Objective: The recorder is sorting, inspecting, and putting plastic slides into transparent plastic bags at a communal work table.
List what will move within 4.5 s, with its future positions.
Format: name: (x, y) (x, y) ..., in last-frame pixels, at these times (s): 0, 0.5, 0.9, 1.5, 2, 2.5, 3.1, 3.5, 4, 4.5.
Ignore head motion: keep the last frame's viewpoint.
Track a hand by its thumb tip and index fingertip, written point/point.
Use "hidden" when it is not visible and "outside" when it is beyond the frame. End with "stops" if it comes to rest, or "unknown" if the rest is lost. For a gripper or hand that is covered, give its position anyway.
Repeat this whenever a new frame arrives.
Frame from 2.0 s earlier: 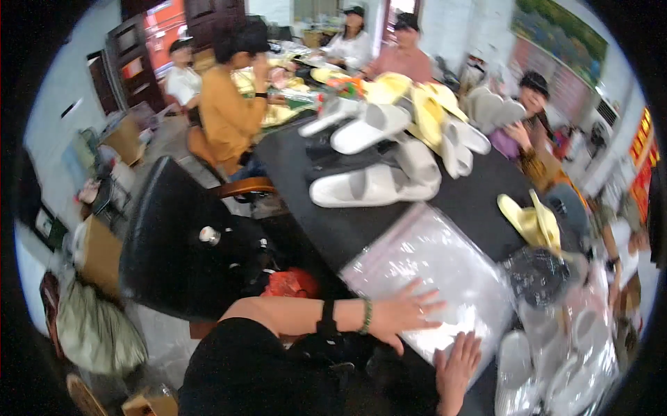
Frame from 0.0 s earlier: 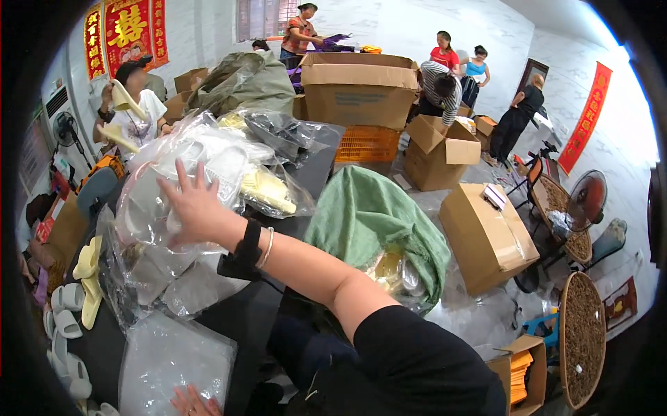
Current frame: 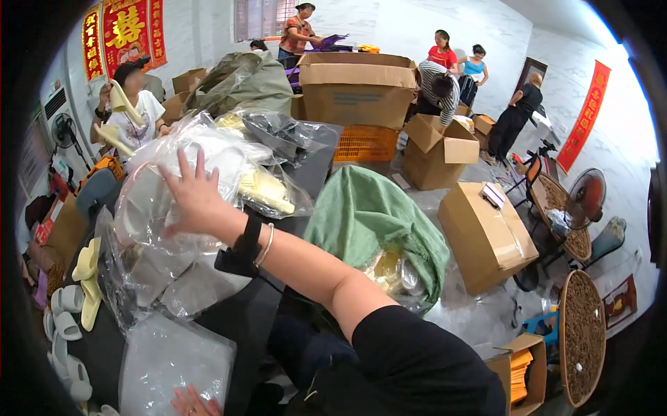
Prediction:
pair of white ribbed slides: (198, 170) (204, 163) (211, 164) (94, 342) (163, 396) (159, 384) (161, 387) (160, 392) (167, 394) (166, 393)
clear plastic bag: (188, 175) (198, 168) (206, 167) (92, 338) (172, 395) (162, 382) (163, 389) (162, 394) stops
left hand: (209, 400)/(189, 388) (209, 400)/(187, 386) (209, 399)/(189, 385) (218, 396)/(197, 387) (223, 400)/(202, 391) (218, 394)/(205, 392) outside outside outside outside
right hand: (175, 232)/(168, 162) (192, 225)/(190, 166) (197, 203)/(183, 146) (102, 284)/(31, 242) (180, 343)/(176, 320) (164, 331)/(143, 309) (147, 321)/(147, 305) (132, 311)/(151, 311) (133, 325)/(144, 319) (133, 317)/(142, 314)

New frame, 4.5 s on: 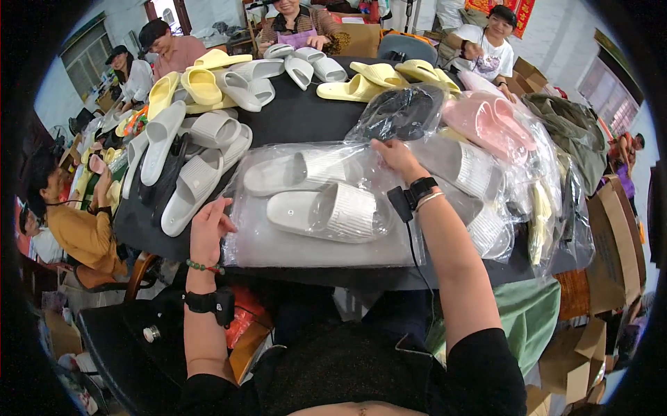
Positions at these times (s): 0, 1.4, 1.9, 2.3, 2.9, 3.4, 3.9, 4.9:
pair of white ribbed slides: (318, 193) (309, 197) (304, 200) (302, 200) (317, 195) (321, 198) stops
clear plastic bag: (316, 194) (310, 197) (305, 199) (302, 199) (320, 195) (321, 201) (322, 200) (329, 197)
left hand: (223, 197)/(235, 201) (208, 204)/(218, 208) (208, 204)/(218, 209) (207, 204)/(217, 209) (223, 206)/(232, 210) (229, 202)/(244, 208) (240, 153)/(266, 162) (308, 205)/(319, 173)
right hand: (380, 143)/(385, 151) (383, 144)/(385, 154) (375, 144)/(379, 149) (373, 145)/(379, 146) (388, 150)/(400, 138) (386, 231)/(397, 194) (382, 235)/(398, 192) (383, 264)/(395, 192)

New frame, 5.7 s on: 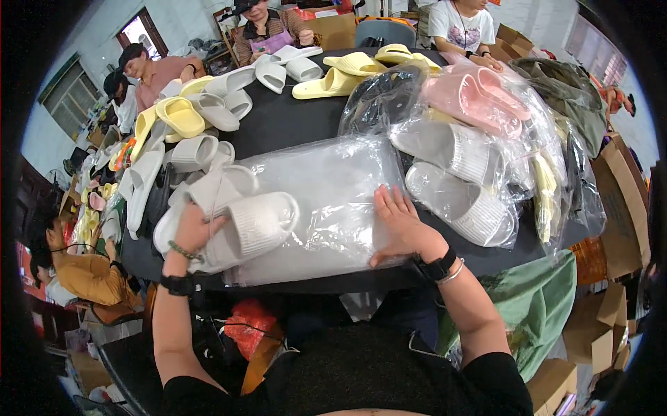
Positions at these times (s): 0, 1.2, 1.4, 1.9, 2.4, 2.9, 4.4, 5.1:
pair of white ribbed slides: (227, 216) (245, 195) (306, 190) (330, 205) (329, 201) (279, 194) (256, 109) (256, 109)
pair of black ribbed slides: (382, 101) (382, 101) (382, 101) (382, 101) (382, 101) (382, 101) (384, 102) (303, 55)
clear plastic bag: (380, 101) (380, 101) (380, 101) (380, 101) (380, 101) (380, 101) (381, 105) (303, 56)
left hand: (225, 221)/(222, 206) (245, 186)/(233, 183) (318, 187)/(303, 182) (338, 196)/(326, 190) (342, 192)/(328, 185) (288, 180)/(274, 182) (338, 252)/(330, 223) (331, 248)/(324, 221)
right hand: (376, 264)/(379, 192) (391, 189)/(395, 149) (381, 223)/(380, 182) (367, 251)/(378, 211) (366, 251)/(380, 210) (366, 253)/(380, 213) (380, 125)/(364, 108) (355, 77)/(349, 52)

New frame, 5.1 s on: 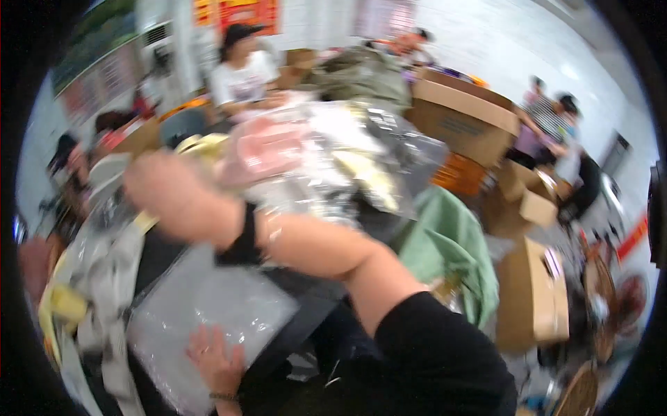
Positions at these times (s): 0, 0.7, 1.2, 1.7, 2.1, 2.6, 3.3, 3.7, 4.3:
pair of black ribbed slides: (115, 208) (205, 284) (175, 292) (187, 322) (172, 305) (173, 307) (114, 308) (161, 326) (168, 319)
clear plastic bag: (115, 208) (208, 285) (175, 278) (178, 311) (167, 308) (170, 311) (128, 331) (160, 331) (164, 324)
left hand: (238, 346)/(216, 329) (231, 347)/(218, 334) (242, 346)/(220, 327) (246, 348)/(229, 336) (244, 343)/(220, 326) (246, 342)/(224, 327) stops
right hand: (156, 206)/(141, 188) (208, 336)/(206, 329) (147, 207)/(136, 201) (93, 207)/(93, 200) (190, 287)/(181, 243) (185, 286)/(192, 254) (189, 236)/(175, 248) (202, 236)/(200, 211) (198, 256)/(196, 238)

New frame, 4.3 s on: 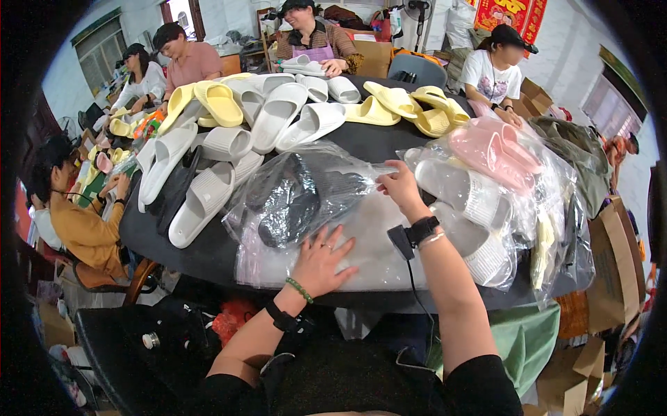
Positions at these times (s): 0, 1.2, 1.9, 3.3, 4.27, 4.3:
pair of black ribbed slides: (307, 196) (336, 218) (336, 218) (326, 224) (239, 226) (237, 223)
clear plastic bag: (302, 196) (334, 226) (324, 225) stops
left hand: (355, 270)/(353, 241) (316, 303)/(319, 276) (258, 206)/(254, 189) (320, 239)/(346, 200) (224, 216)/(233, 202) (219, 214)/(229, 200)
right hand: (380, 177)/(388, 164) (409, 262)/(412, 255) (399, 262)/(412, 194) unknown

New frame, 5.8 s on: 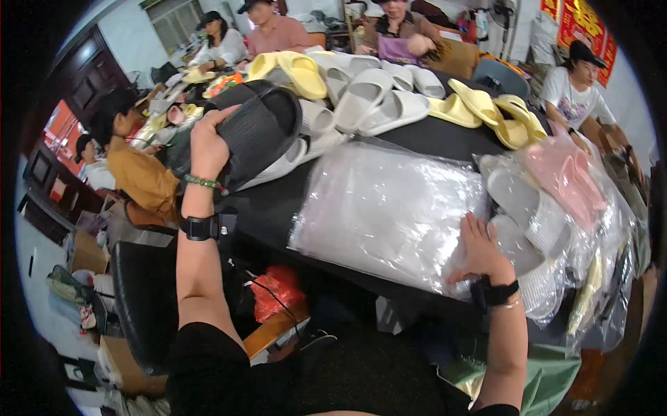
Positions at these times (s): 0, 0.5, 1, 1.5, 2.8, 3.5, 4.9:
pair of black ribbed slides: (240, 135) (334, 130) (359, 203) (356, 182) (415, 194) (416, 197) (367, 210)
left hand: (232, 130)/(244, 109) (328, 140)/(338, 100) (353, 204)/(369, 186) (352, 162)/(362, 144) (345, 228)/(343, 201) (426, 196)/(417, 180) (359, 208)/(351, 202)
right hand: (454, 285)/(468, 220) (411, 277)/(434, 223) (405, 277)/(439, 232) (415, 262)/(439, 231) (416, 262)/(440, 237) (412, 261)/(436, 236) (413, 262)/(437, 233)

